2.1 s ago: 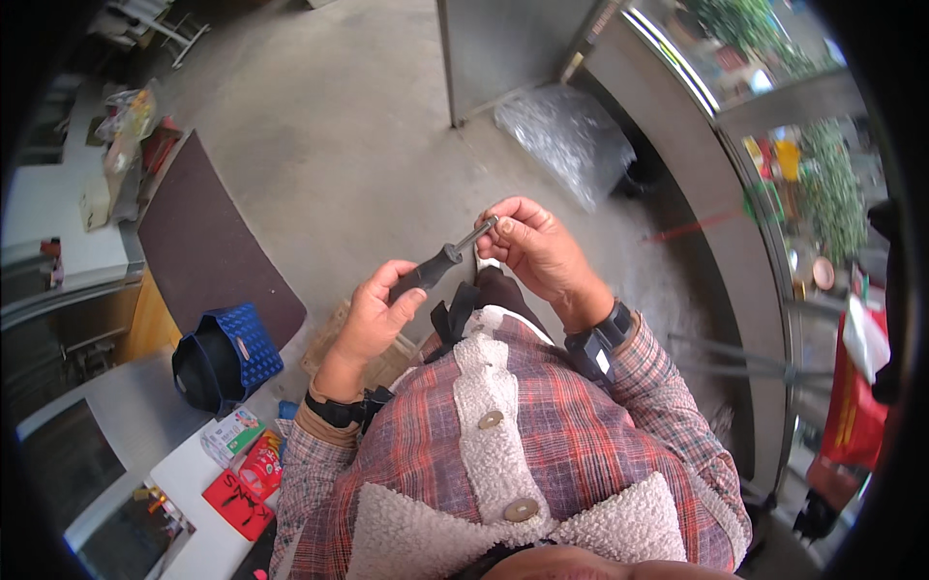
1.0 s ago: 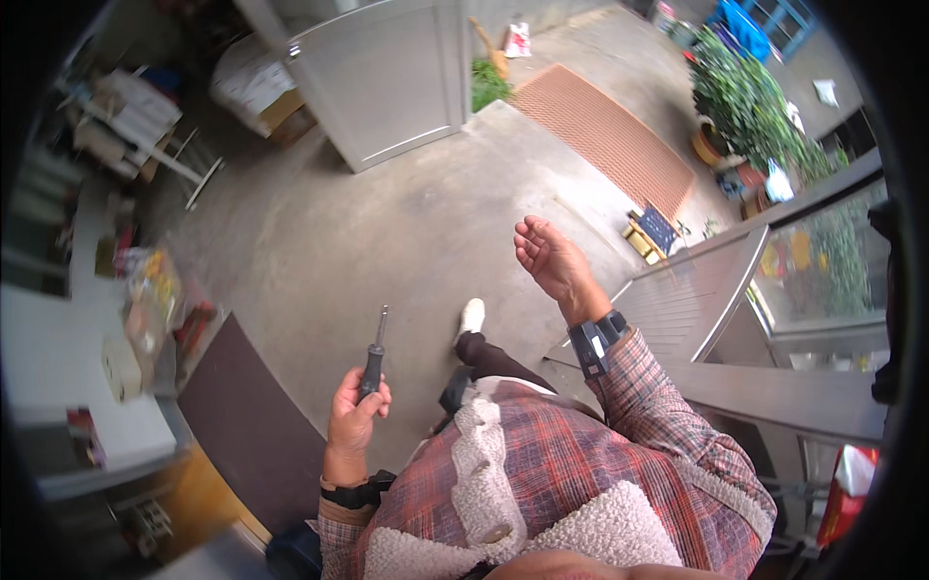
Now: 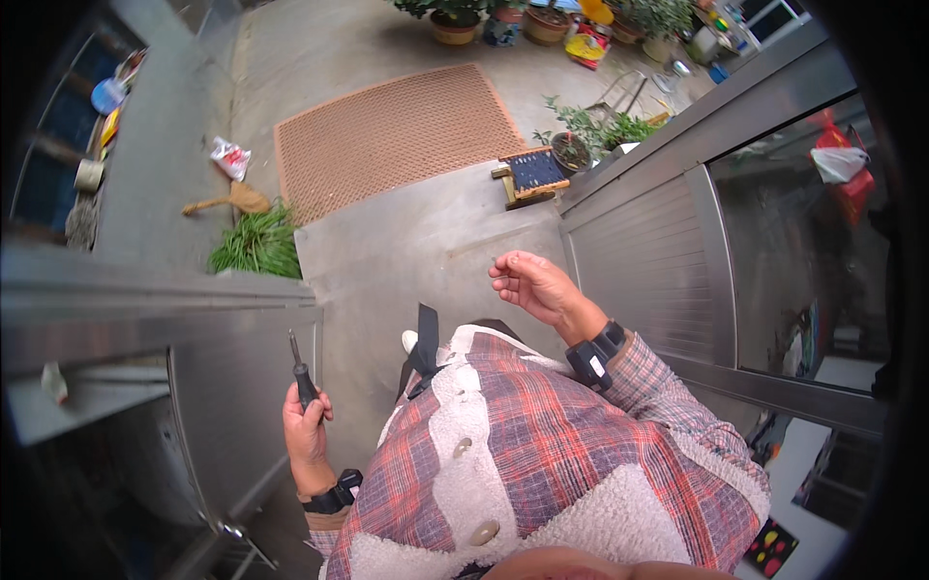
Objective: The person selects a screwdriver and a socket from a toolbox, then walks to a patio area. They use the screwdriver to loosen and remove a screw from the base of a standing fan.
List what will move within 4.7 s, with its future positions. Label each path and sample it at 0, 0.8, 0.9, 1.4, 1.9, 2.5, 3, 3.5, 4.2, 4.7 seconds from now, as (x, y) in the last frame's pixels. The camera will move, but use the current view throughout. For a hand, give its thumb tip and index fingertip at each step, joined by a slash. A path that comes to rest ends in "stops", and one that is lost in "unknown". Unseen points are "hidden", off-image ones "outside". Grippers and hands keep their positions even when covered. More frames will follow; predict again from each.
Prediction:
dark-handled screwdriver: (302, 374) (353, 77) (360, 65) (398, 19) outside outside (625, 1) (666, 16) (685, 34) (689, 38)
left hand: (319, 399)/(315, 390) (352, 86)/(349, 90) (359, 74)/(356, 78) (395, 24)/(392, 25) outside outside (621, 0)/(620, 1) (663, 16)/(661, 16) (682, 34)/(680, 34) (687, 39)/(685, 38)
right hand: (510, 259)/(501, 264) (538, 68)/(531, 69) (535, 60)/(528, 61) (532, 37)/(527, 39) (569, 34)/(564, 34) (610, 25)/(607, 25) (649, 40)/(648, 39) (672, 42)/(672, 43) (707, 70)/(704, 67) (722, 75)/(720, 73)

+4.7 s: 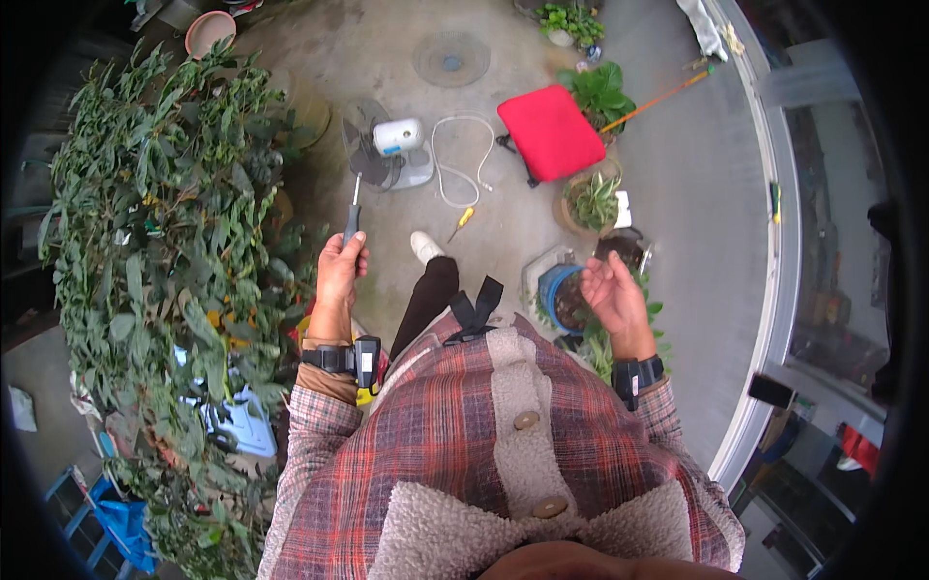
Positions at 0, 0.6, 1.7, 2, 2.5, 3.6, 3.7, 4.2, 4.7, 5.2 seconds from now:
dark-handled screwdriver: (353, 212) (327, 130) (445, 217) (440, 224) (438, 227) (447, 224) (442, 225) (422, 225) (425, 202) (444, 193)
red folding stool: (550, 133) (550, 133) (550, 133) (545, 134) (532, 145) (528, 129) (527, 127) (531, 119) (523, 127) (536, 107)
left hand: (362, 233)/(358, 241) (338, 144)/(333, 152) (453, 220)/(451, 228) (448, 225)/(447, 234) (443, 228)/(443, 235) (454, 225)/(453, 229) (450, 227)/(448, 230) (429, 228)/(426, 232) (430, 201)/(429, 208) (448, 189)/(451, 194)
right hand: (615, 254)/(611, 274) (525, 69)/(515, 72) (541, 123)/(537, 106) (531, 116)/(526, 109) (541, 121)/(552, 100) (522, 115)/(513, 102) (517, 119)/(513, 99) (511, 119)/(521, 97) (503, 125)/(500, 120) (511, 124)/(506, 124)

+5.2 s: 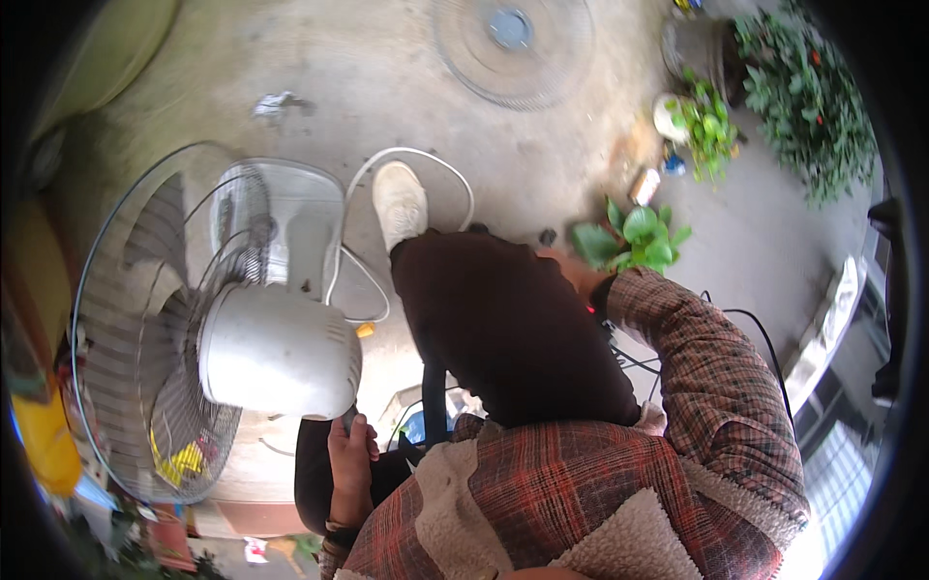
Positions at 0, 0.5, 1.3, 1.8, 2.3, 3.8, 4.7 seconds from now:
dark-handled screwdriver: (350, 415) (359, 395) (263, 452) (274, 429) (320, 405) (301, 348) (309, 354)
red folding stool: (591, 310) hidden hidden hidden hidden (516, 305) (516, 305)
white electric fan: (247, 333) (247, 333) (247, 333) (239, 332) (243, 322) (235, 215) (245, 216)
left hand: (359, 413)/(364, 423) (382, 411)/(373, 418) (290, 459)/(272, 460) (294, 436)/(276, 437) (334, 414)/(320, 413) (318, 355)/(304, 347) (325, 360)/(312, 353)
right hand: (527, 289)/(517, 267) (534, 243)/(517, 229) (348, 538)/(280, 496) (286, 393)/(227, 285) (286, 373)/(254, 291) (281, 198)/(285, 207) (276, 202)/(275, 199)

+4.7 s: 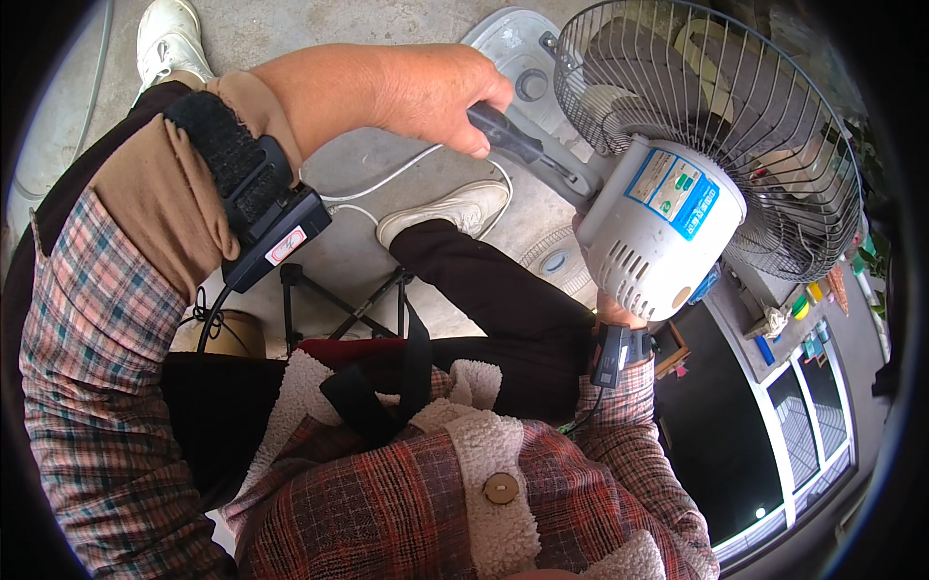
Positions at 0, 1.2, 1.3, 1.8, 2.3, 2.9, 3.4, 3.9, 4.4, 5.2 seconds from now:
dark-handled screwdriver: (525, 148) (527, 120) (531, 122) (524, 125) (523, 128) (515, 128) (513, 124) (488, 99) (507, 113) (536, 121)
white electric fan: (668, 191) (663, 168) (661, 166) (660, 168) (661, 172) hidden hidden hidden hidden hidden
left hand: (475, 151)/(475, 125) (491, 116)/(512, 91) (492, 117)/(513, 93) (495, 128)/(501, 100) (495, 130)/(481, 104) (490, 128)/(485, 104) (488, 130)/(473, 102) (468, 98)/(456, 97) (477, 117)/(482, 97) (499, 106)/(502, 94)
right hand: (669, 222)/(641, 189) (671, 208)/(637, 171) stops

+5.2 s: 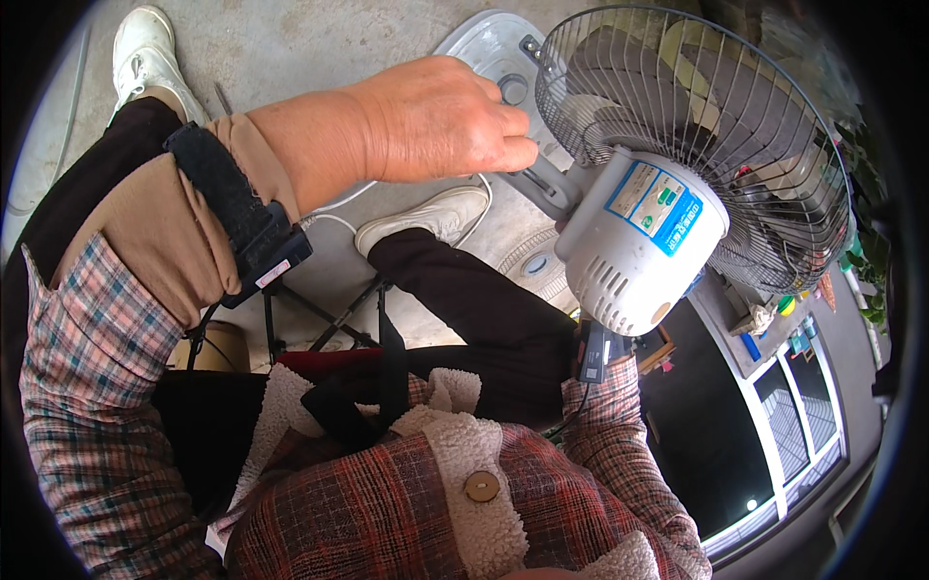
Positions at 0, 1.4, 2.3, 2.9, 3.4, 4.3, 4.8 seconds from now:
dark-handled screwdriver: (523, 173) (471, 160) (484, 163) (499, 170) (516, 183) (520, 180) (511, 183)
left hand: (482, 152)/(486, 143) (444, 168)/(463, 151) (454, 168)/(471, 150) (463, 171)/(481, 151) (490, 177)/(499, 159) (489, 180)/(496, 152) (495, 175)/(469, 163)

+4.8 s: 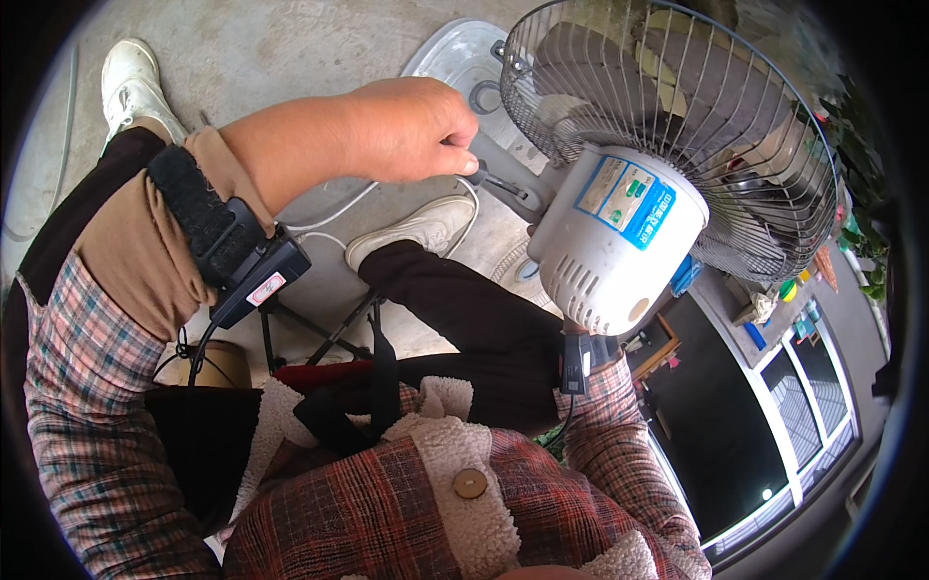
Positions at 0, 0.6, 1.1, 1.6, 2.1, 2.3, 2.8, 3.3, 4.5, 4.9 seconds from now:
dark-handled screwdriver: (478, 173) (476, 173) (474, 180) (442, 113) (496, 78) (501, 87) (447, 246) (497, 204) (525, 227) (520, 221)
white electric fan: hidden hidden hidden hidden (624, 165) (634, 154) (646, 167) (652, 179) (651, 175) (648, 169)
left hand: (461, 166)/(436, 157) (451, 178)/(442, 150) (471, 170)/(430, 183) (433, 157)/(416, 146) (440, 113)/(429, 90) (424, 130)/(411, 93) (423, 289)/(401, 255) (460, 217)/(487, 186) (494, 244)/(507, 217) (499, 235)/(499, 205)

